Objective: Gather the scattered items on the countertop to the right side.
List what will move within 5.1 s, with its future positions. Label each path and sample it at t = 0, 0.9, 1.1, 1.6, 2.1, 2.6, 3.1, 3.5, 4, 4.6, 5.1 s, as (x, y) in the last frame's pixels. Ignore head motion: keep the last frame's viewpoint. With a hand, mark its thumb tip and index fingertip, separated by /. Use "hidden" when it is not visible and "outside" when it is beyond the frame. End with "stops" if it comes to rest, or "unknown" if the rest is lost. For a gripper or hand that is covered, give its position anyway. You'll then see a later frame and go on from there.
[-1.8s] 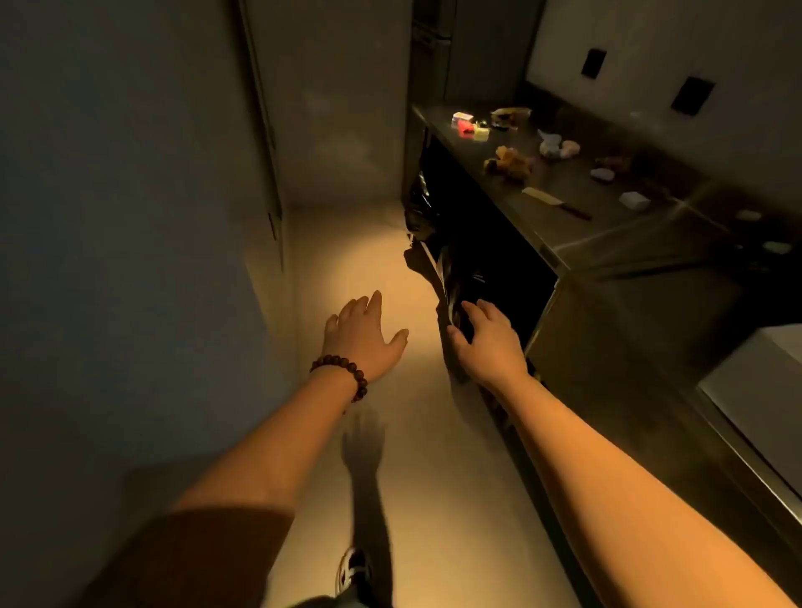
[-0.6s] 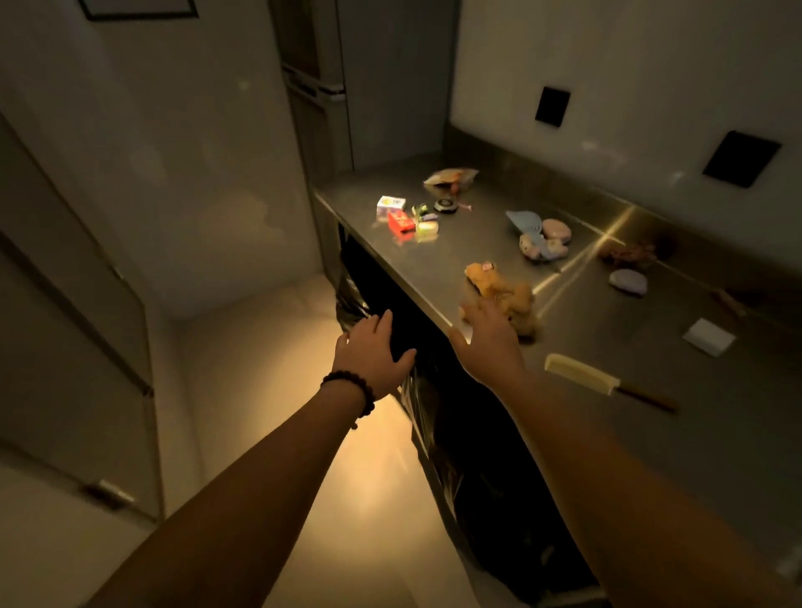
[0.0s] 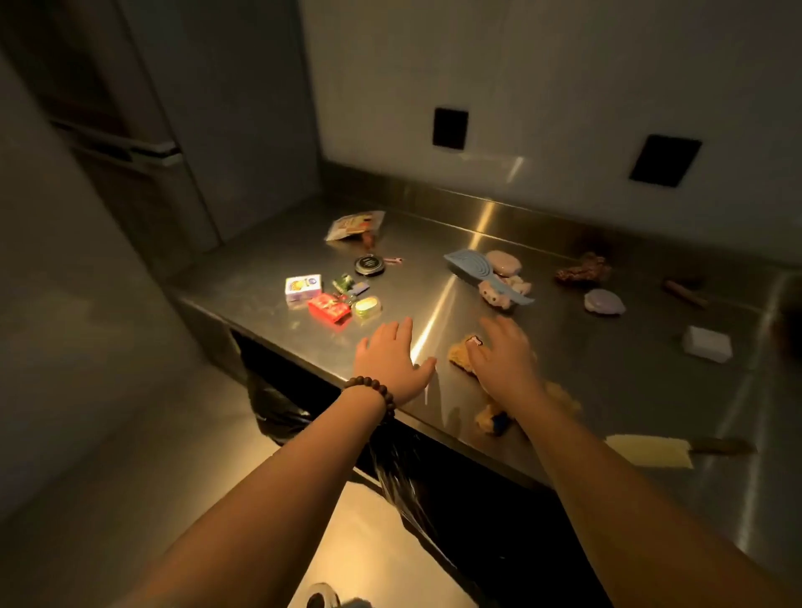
brown teddy bear: (501, 399) (501, 399) (518, 385) (594, 367) (691, 414) (739, 424) (730, 415) outside outside outside outside
yellow comb with brown handle: (669, 451) (669, 451) (669, 451) (669, 451) (669, 451) (669, 451) (672, 446) (741, 473) (727, 470) stops
lilac round case: (604, 302) (604, 302) (604, 302) (604, 302) (604, 302) (604, 302) (604, 302) (604, 302) (604, 302) (612, 303) (641, 319)
left hand: (434, 352)/(410, 314) (482, 370)/(493, 323) (491, 380)/(502, 347) (561, 354)/(562, 339) (652, 397)/(652, 377) (706, 413)/(692, 387) (697, 460)/(680, 389) (760, 491)/(774, 425) (744, 422)/(730, 376) (626, 315)/(617, 281) (656, 324)/(648, 301)
right hand: (471, 340)/(481, 317) (503, 375)/(542, 348) (515, 399)/(544, 368) (608, 378)/(625, 360) (719, 428)/(739, 416) (771, 436)/(785, 412) (696, 427)/(722, 395) (784, 474)/outside (783, 410)/outside (679, 339)/(703, 319) (690, 342)/(707, 326)

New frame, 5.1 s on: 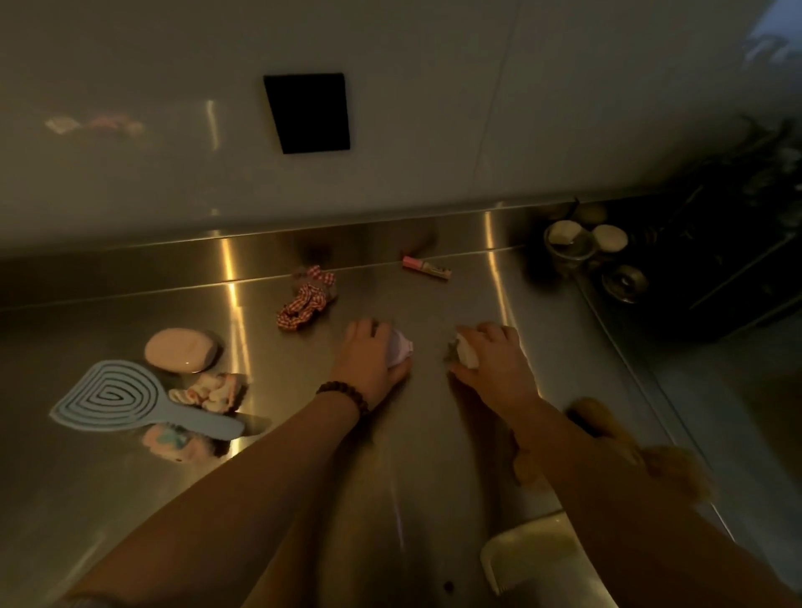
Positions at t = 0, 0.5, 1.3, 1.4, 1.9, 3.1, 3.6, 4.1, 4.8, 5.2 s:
lilac round case: (395, 347) (515, 399) (515, 410) stops
white charger block: (469, 351) (572, 405) (592, 423) stops
red checked scrunchie: (307, 298) (307, 298) (307, 298) (307, 298) (320, 283) (524, 487) (544, 494) (531, 473) (507, 504) (507, 504)
pink lip gloss tube: (426, 267) (426, 267) (426, 267) (426, 267) (411, 261) (579, 427) (630, 399) (574, 378) (569, 390) (569, 390)
left hand: (412, 354)/(393, 318) (538, 413)/(511, 371) (469, 352)/(435, 309) (430, 339)/(392, 294) (327, 304)/(298, 265) (510, 493)/(503, 437) (570, 505)/(518, 411) (560, 481)/(509, 399) (409, 442)/(360, 389) (223, 479)/(160, 427)
right hand: (452, 358)/(460, 321) (561, 409)/(567, 377) (495, 360)/(496, 327) (468, 345)/(470, 314) (413, 282)/(416, 258) (588, 438)/(569, 422) (621, 402)/(619, 398) (568, 375)/(569, 381) (466, 409)/(486, 349) (271, 469)/(282, 399)

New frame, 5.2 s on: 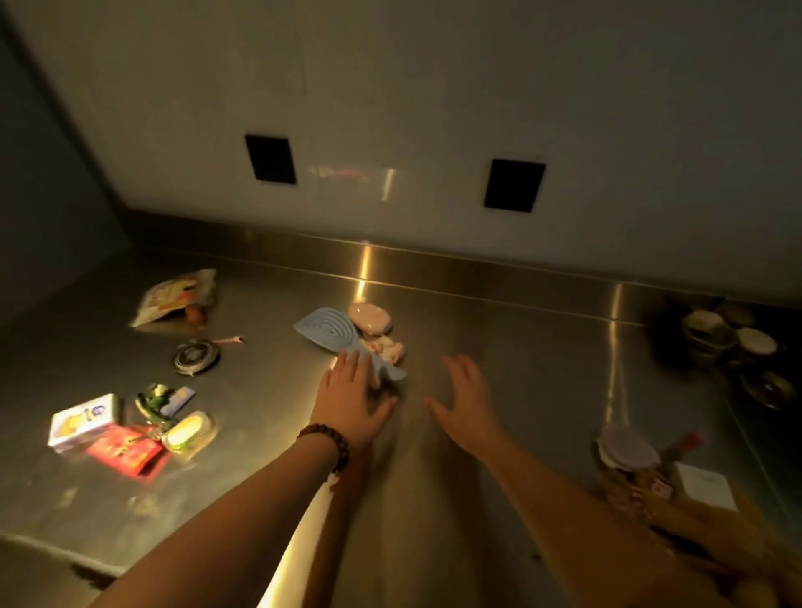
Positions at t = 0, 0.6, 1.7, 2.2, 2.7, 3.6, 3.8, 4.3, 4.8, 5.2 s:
blue hairbrush: (338, 336) (338, 333) (559, 413) (682, 517) (688, 519) (678, 500) stops
small pink plush toy: (382, 353) (365, 361) (615, 488) outside (776, 507) (801, 516) stops
pink oval case: (370, 317) (370, 317) (370, 317) (370, 317) (370, 317) (370, 317) (370, 317) (362, 315) (291, 327) (283, 328)
round black tin: (195, 356) (195, 356) (195, 356) (195, 356) (195, 356) (195, 356) (195, 356) (195, 356) (200, 352) (207, 340)
left hand: (396, 391)/(367, 346) (332, 350)/(323, 300) (561, 437)/(528, 363) (689, 549)/(641, 438) (702, 541)/(659, 442) (497, 427)/(472, 382) (409, 393)/(387, 355) (270, 330)/(250, 295) (225, 357)/(195, 329) (230, 346)/(208, 310)
right hand: (425, 400)/(442, 358) (346, 364)/(352, 330) (631, 495)/(641, 460) outside (773, 522)/(773, 503) (546, 437)/(558, 404) (451, 407)/(462, 382) (342, 323)/(360, 291) (275, 334)/(288, 308) (272, 334)/(284, 305)

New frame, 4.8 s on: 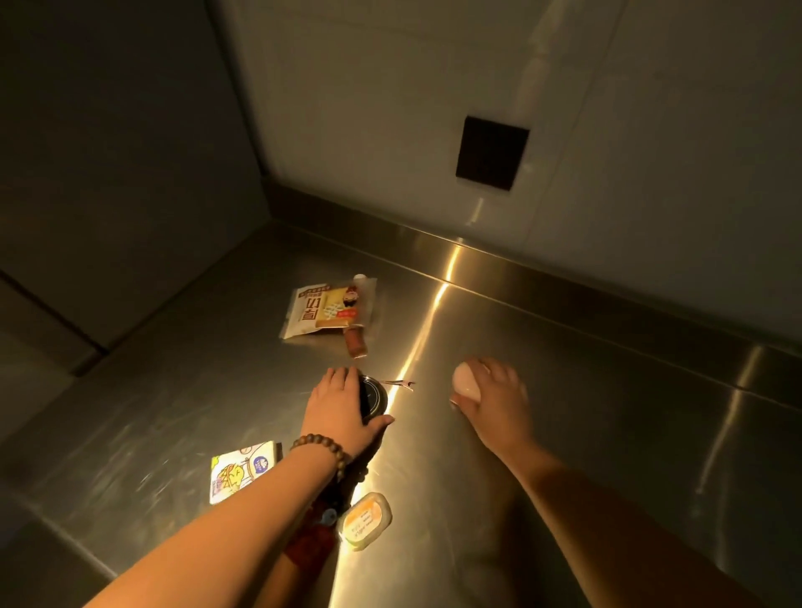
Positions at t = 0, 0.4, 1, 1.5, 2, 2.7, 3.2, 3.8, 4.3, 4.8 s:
pink oval case: (471, 381) (473, 390) outside outside outside outside outside outside stops
round black tin: (366, 397) (392, 401) (771, 570) outside outside outside outside outside stops
left hand: (395, 410)/(357, 360) (418, 414)/(388, 354) outside/(773, 528) outside outside outside outside outside outside/(348, 546) (263, 492)/(245, 427)
right hand: (454, 388)/(468, 353) (459, 397)/(474, 356) outside outside outside outside outside outside outside/(443, 568) (333, 535)/(349, 479)

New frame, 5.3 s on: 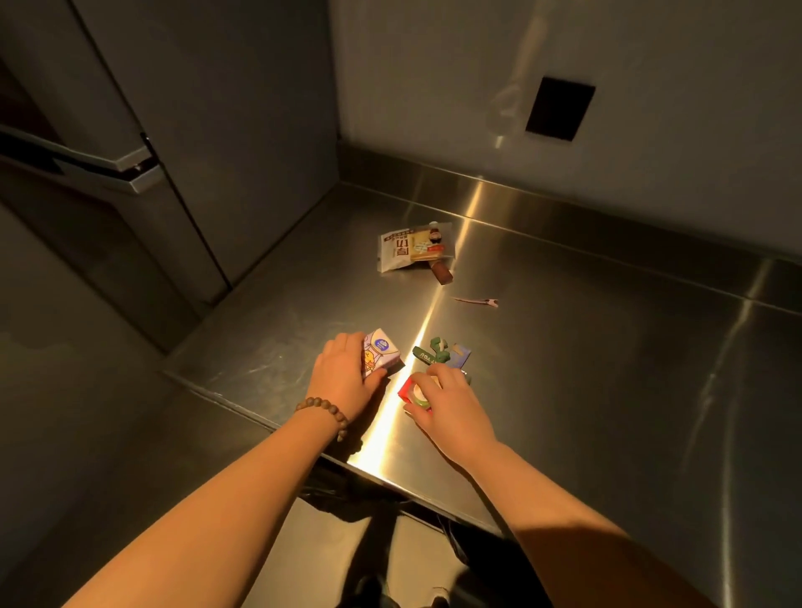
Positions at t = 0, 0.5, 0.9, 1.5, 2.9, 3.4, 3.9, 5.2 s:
white and purple tissue pack: (376, 352) (397, 344) (524, 334) outside outside outside stops
red packet: (411, 390) (413, 384) (557, 369) outside outside outside stops
small green and yellow case: (422, 395) (423, 394) (565, 385) outside outside outside outside outside
green keychain with blue tag: (441, 353) (441, 353) (441, 353) hidden hidden hidden hidden (454, 367)
left hand: (387, 362)/(367, 334) (406, 352)/(388, 324) (533, 351)/(515, 315) outside outside outside outside (478, 393)/(458, 332)
right hand: (406, 398)/(409, 372) (420, 400)/(412, 372) (565, 388)/(568, 356) outside outside outside outside (478, 346)/(491, 321)

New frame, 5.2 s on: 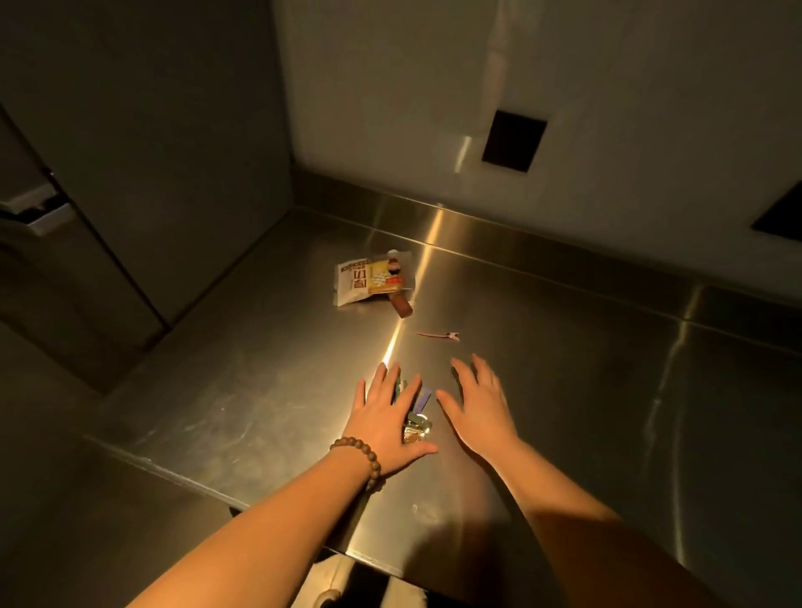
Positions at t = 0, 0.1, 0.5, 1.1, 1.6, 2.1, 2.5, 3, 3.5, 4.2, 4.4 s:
green keychain with blue tag: (415, 411) (414, 402) (409, 373) (475, 367) (790, 495) outside outside outside outside hidden hidden
thin pink hair clip: (439, 336) (439, 336) (425, 334) (509, 350) outside outside outside outside hidden hidden hidden
left hand: (440, 439)/(418, 371) (437, 424)/(420, 369) (412, 378)/(407, 359) (483, 370)/(475, 365) (788, 501)/(776, 487) outside outside outside outside (478, 370)/(444, 329) (402, 339)/(373, 299)
right hand: (440, 387)/(453, 358) (441, 375)/(453, 346) (437, 342)/(429, 325) (520, 362)/(514, 353) outside outside outside outside outside (500, 378)/(501, 347) (422, 348)/(432, 324)

